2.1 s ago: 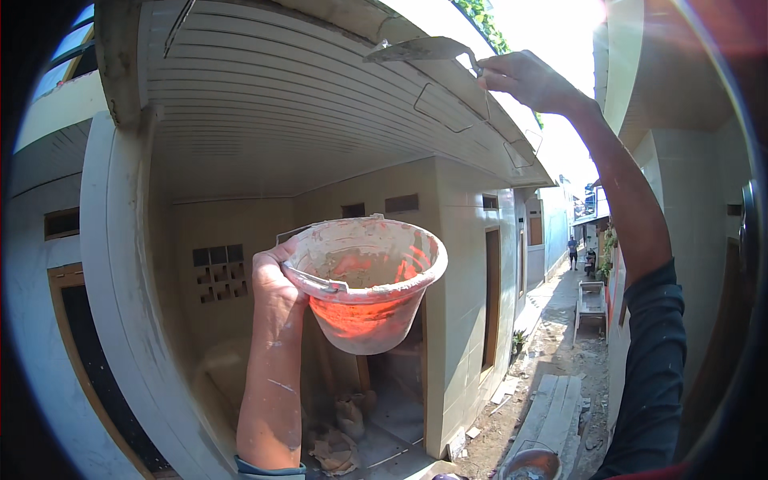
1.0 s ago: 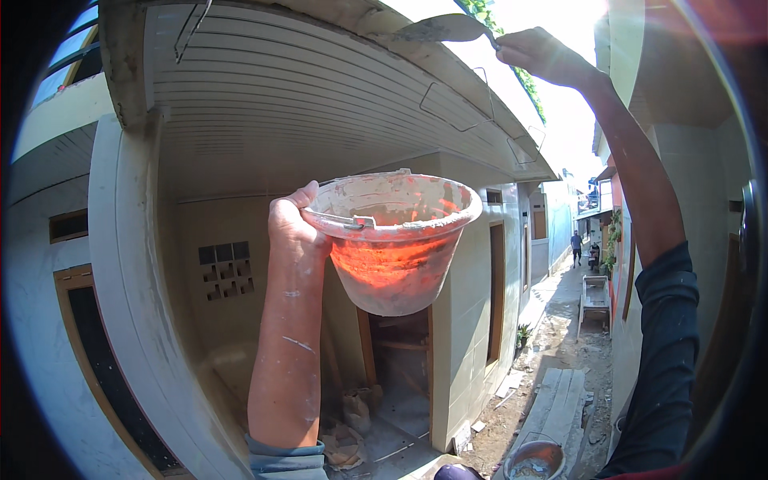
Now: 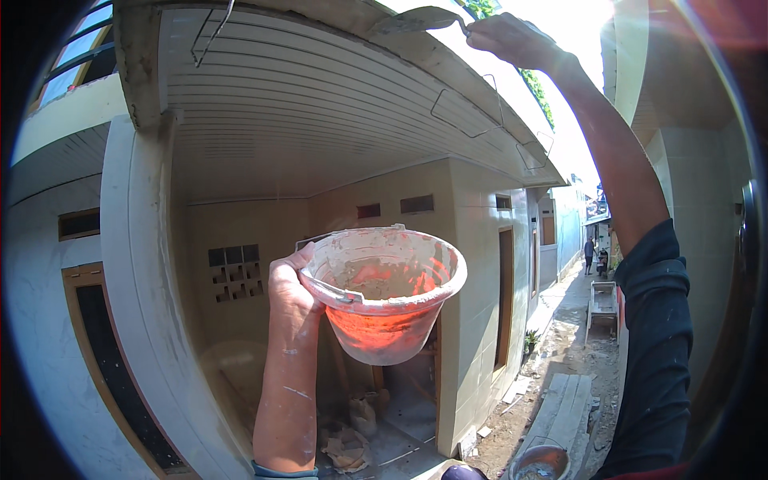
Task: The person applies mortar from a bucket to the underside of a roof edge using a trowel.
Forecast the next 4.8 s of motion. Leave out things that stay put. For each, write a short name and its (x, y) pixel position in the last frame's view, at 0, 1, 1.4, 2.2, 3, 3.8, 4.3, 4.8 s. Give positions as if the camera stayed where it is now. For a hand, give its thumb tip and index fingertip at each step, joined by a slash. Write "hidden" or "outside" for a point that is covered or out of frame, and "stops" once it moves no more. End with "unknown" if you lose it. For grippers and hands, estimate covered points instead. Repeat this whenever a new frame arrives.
orange mortar bucket: (383, 293) (386, 289) (385, 293) (346, 360) (335, 382) (321, 387) (323, 376) (329, 384)
pointed metal trowel: (427, 19) (430, 29) (457, 8) (393, 355) (355, 416) (343, 400) (348, 382) (345, 374)
left hand: (307, 245)/(321, 239) (309, 247)/(319, 240) (308, 251)/(325, 246) (310, 340)/(310, 331) (318, 368)/(307, 379) (282, 372)/(285, 372) (278, 358)/(287, 359) (290, 361)/(299, 363)
right hand: (473, 40)/(477, 39) (469, 43)/(470, 36) (481, 30)/(486, 28) (437, 367)/(433, 357) (395, 413)/(387, 404) (377, 413)/(371, 401) (385, 392)/(378, 381) (382, 386)/(374, 373)

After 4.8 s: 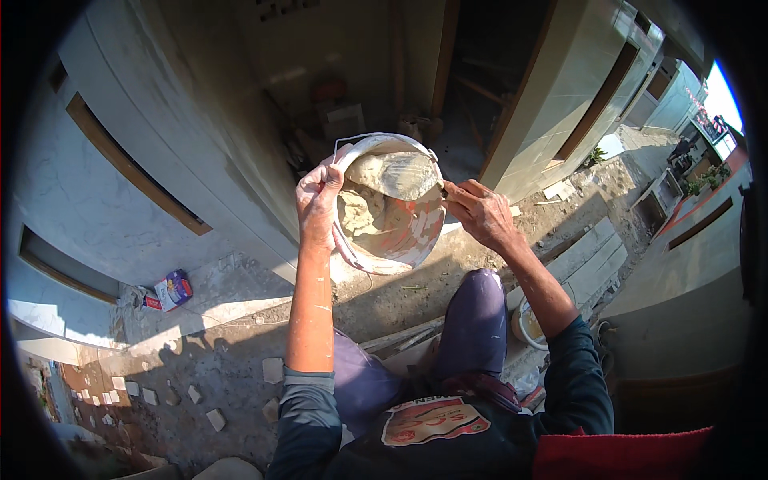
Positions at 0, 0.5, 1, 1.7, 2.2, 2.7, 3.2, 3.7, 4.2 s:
orange mortar bucket: (386, 204) (372, 164) (382, 3) hidden hidden hidden hidden hidden outside
pointed metal trowel: (408, 175) (453, 127) hidden hidden hidden hidden hidden hidden hidden
left hand: (336, 171)/(348, 162) (288, 137)/(302, 127) outside unknown
right hand: (450, 206)/(445, 184) (505, 177)/(503, 150) unknown

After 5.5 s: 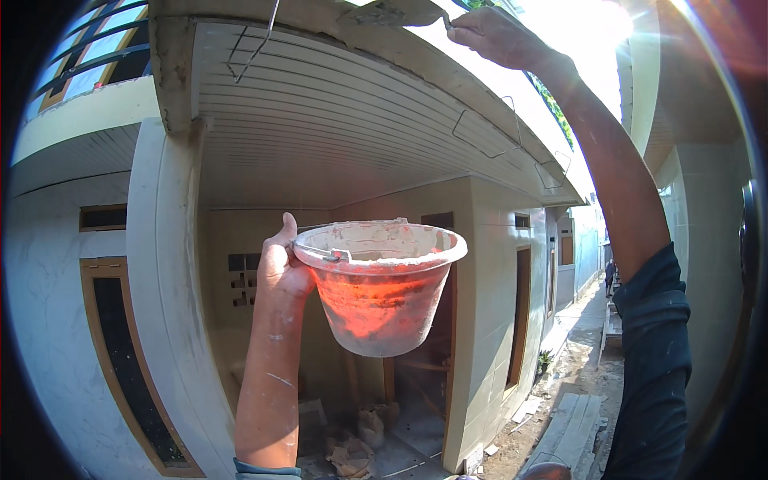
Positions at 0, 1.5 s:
orange mortar bucket: (380, 286) (325, 425)
pointed metal trowel: (403, 13) (396, 410)
left hand: (281, 214)/(313, 222) (274, 410)/(286, 403)
right hand: (455, 34)/(454, 37) (442, 411)/(434, 397)

